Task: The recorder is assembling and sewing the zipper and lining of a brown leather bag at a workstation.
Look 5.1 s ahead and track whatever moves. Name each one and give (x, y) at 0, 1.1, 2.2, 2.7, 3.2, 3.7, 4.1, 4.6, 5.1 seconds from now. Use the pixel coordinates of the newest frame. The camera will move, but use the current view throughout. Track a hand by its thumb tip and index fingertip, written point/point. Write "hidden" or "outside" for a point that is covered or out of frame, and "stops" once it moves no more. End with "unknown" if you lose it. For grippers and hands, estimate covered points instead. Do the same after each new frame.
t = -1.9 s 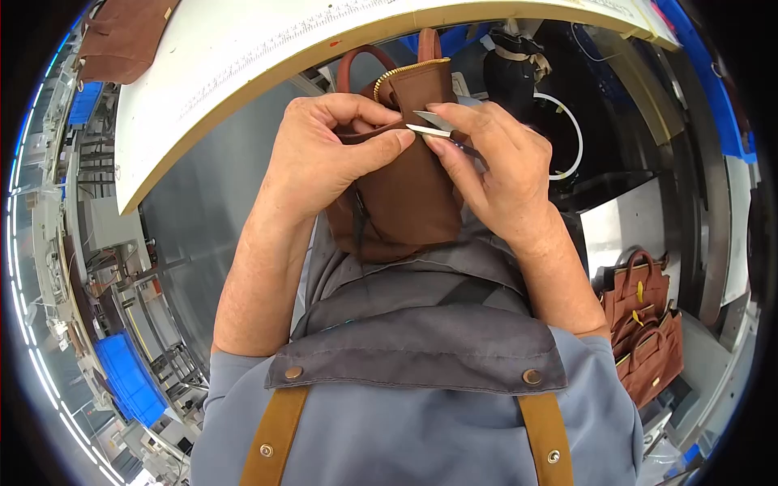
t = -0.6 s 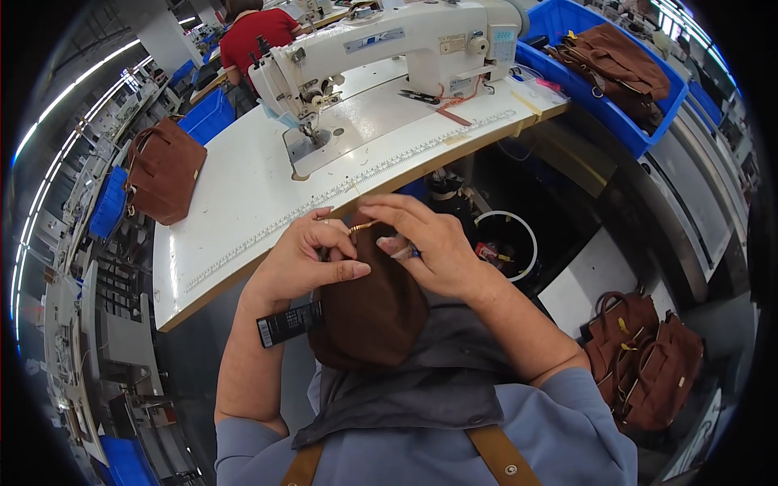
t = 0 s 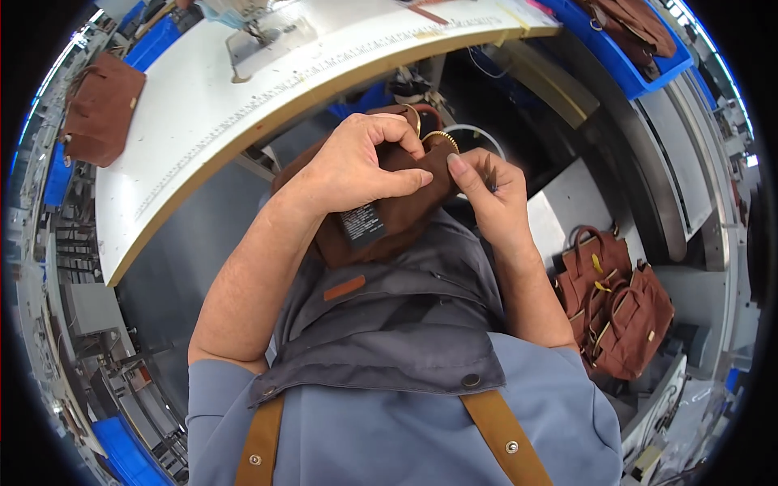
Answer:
brown zippered handbag: (389, 209) (395, 198) (395, 200) (394, 201) (394, 203) (400, 199) (397, 199) (393, 194) (394, 193)
metal thread snips: (490, 182) (454, 156) (452, 155) (450, 155) (450, 155) (452, 148) (449, 150) (449, 142) (443, 143)
left hand: (420, 185)/(404, 169) (426, 168)/(418, 157) (424, 167)/(416, 157) (425, 167)/(417, 157) (422, 169)/(410, 155) (425, 163)/(419, 151) (426, 166)/(424, 157) (413, 159)/(407, 152) (416, 156)/(413, 148)
right hand: (446, 165)/(447, 178) (449, 165)/(453, 131) (448, 164)/(451, 132) (444, 163)/(449, 132) (442, 166)/(446, 143) (443, 158)/(450, 131) (439, 158)/(446, 135) (438, 152)/(448, 126) (434, 152)/(441, 126)

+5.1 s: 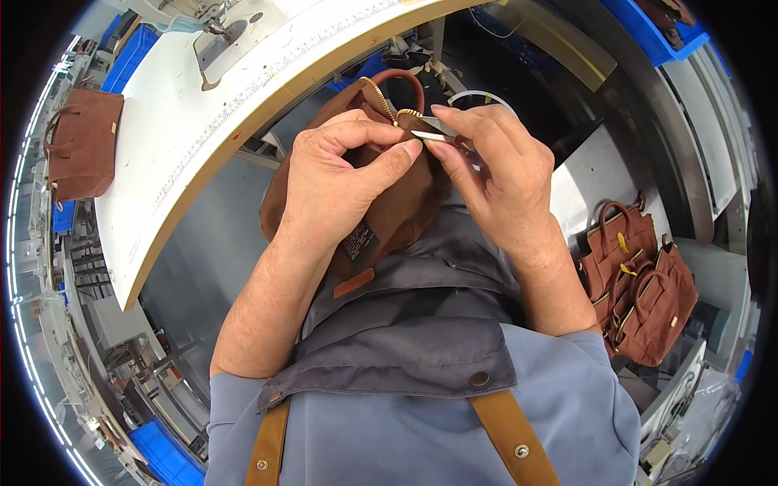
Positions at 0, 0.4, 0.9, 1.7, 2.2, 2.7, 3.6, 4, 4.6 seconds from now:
brown zippered handbag: (391, 200) (392, 200) (387, 195) (388, 196) (390, 195) (395, 198) (366, 184) (377, 201) (391, 194)
metal thread snips: (446, 135) (436, 138) (448, 132) (429, 143) (429, 145) (426, 143) (441, 67) (450, 108) (455, 103)
left hand: (414, 153)/(410, 143) (413, 157)/(416, 148) (403, 144)/(399, 139) (400, 150)/(394, 141) (395, 153)/(392, 142) (392, 154)/(390, 144) (308, 121)/(305, 131) (338, 176)/(312, 148) (362, 170)/(348, 150)
right hand: (436, 146)/(441, 114) (431, 148)/(435, 125) (436, 144)/(443, 114) (427, 156)/(424, 118) (424, 157)/(423, 117) (420, 154)/(422, 120) (403, 78)/(400, 52) (394, 124)/(405, 122) (400, 107)/(415, 83)

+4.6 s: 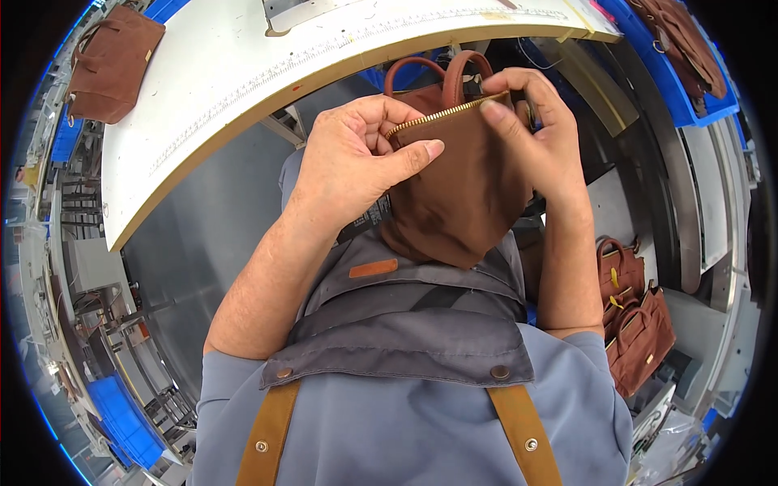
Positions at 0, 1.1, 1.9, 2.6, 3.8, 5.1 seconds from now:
brown zippered handbag: (452, 180) (434, 186) (435, 183) (430, 184) (436, 182) (453, 176)
metal thread snips: (528, 117) (442, 140) (450, 136) (449, 138) (454, 134) (479, 113)
left hand: (432, 151)/(420, 129) (421, 159)/(416, 142) (420, 147)/(414, 128) (410, 155)/(410, 133) (421, 147)/(421, 123) (413, 143)/(414, 124)
right hand: (482, 106)/(495, 89) (441, 151)/(440, 116) (443, 149)/(447, 114) (441, 149)/(446, 118) (444, 146)/(454, 119) (455, 119)/(455, 81)

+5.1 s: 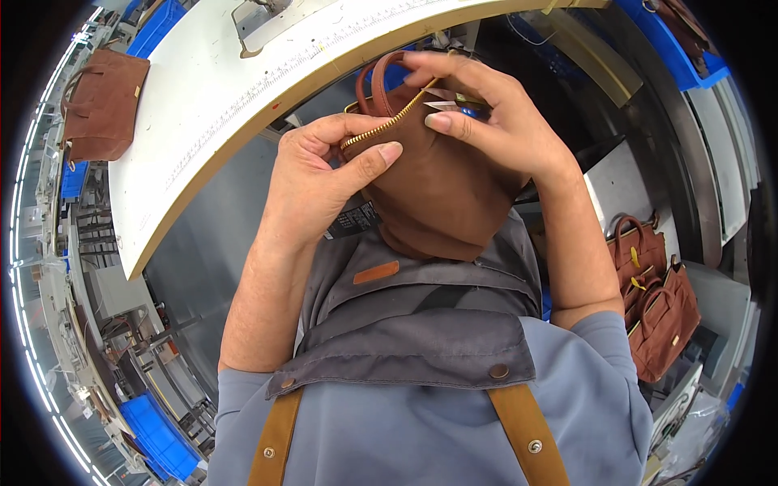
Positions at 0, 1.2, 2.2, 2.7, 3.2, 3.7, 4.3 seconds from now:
metal thread snips: (457, 104) (437, 110) (449, 106) (444, 111) (445, 109) (445, 110) (469, 95)
left hand: (391, 147)/(390, 127) (420, 133)/(405, 121) (414, 131)/(405, 112) (416, 134)/(409, 112) unknown
right hand: (431, 115)/(427, 75) (431, 121)/(425, 91) (440, 118)/(439, 90) (432, 122)/(431, 93) (434, 120)/(433, 94) (436, 119)/(433, 95) (444, 108)/(446, 63)

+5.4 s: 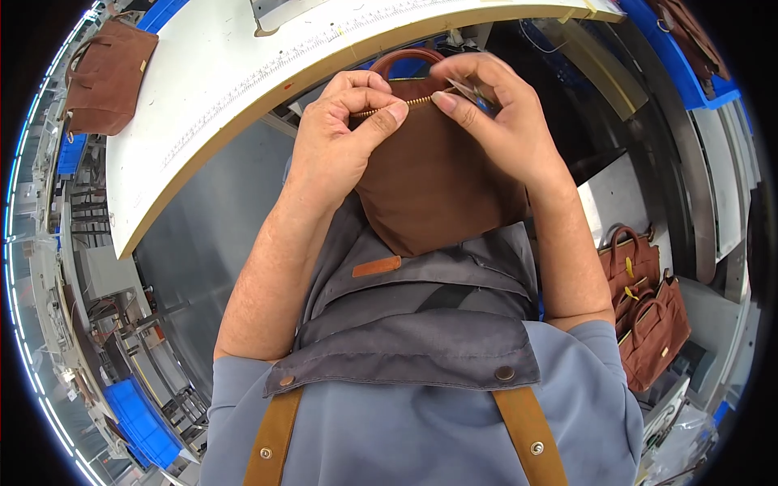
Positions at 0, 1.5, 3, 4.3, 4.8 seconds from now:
metal thread snips: (472, 94) (443, 112) (476, 93) (452, 106) (478, 92)
left hand: (403, 113)/(403, 113) (394, 107)/(401, 110) (409, 101)/(410, 111) (401, 98)/(407, 107) (421, 93)/(415, 103)
right hand: (435, 104)/(434, 88) (438, 124)/(441, 94) (448, 98)/(446, 85) (439, 117)/(443, 80) (446, 100)/(450, 87)

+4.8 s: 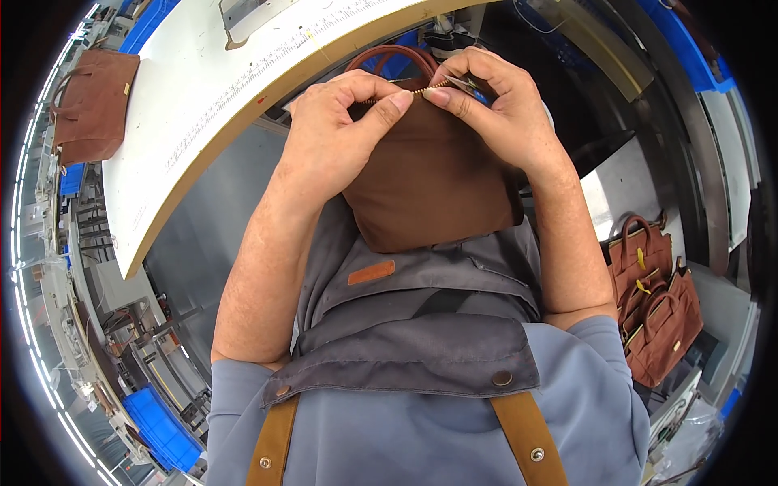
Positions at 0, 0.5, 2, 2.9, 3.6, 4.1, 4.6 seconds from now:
metal thread snips: (467, 86) (432, 103) (447, 103) (432, 103) (494, 73) (461, 88) (443, 102)
right hand: (431, 98)/(436, 83) (430, 117)/(433, 90) (440, 116)/(448, 89) (435, 114)/(441, 94) (461, 69)/(457, 68) (454, 95)/(459, 66) (441, 114)/(437, 86)

